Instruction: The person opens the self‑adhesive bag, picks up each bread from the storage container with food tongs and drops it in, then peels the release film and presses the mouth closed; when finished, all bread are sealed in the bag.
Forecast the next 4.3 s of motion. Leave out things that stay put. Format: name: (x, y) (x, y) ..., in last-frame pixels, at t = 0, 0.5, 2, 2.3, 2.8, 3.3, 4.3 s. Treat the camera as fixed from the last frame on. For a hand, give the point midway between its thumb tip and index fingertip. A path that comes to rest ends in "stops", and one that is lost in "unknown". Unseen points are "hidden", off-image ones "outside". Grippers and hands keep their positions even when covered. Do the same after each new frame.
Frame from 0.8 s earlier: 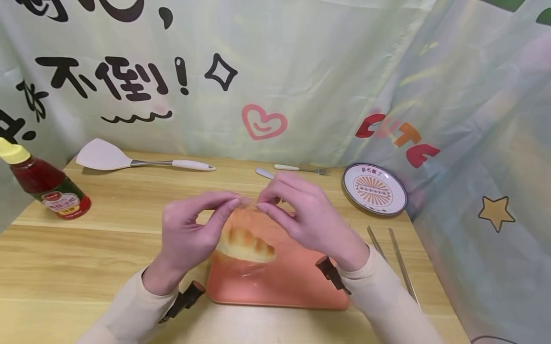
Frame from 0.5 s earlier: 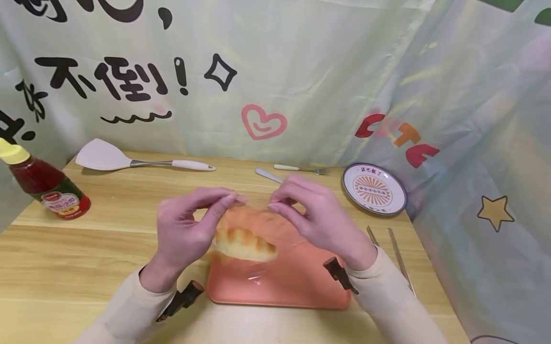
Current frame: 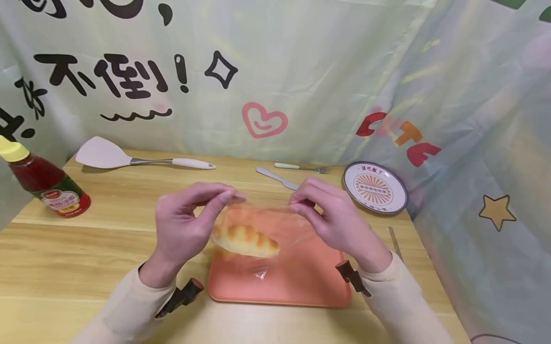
clear self-adhesive bag containing a bread roll: (257, 236) (256, 234) (261, 227) (259, 226) (228, 234) (161, 262) hidden
left hand: (236, 196) (230, 192) (221, 185) (213, 186) (164, 186) (109, 211) unknown
right hand: (292, 210) (308, 212) (328, 207) (323, 205) (289, 211) (222, 239) unknown

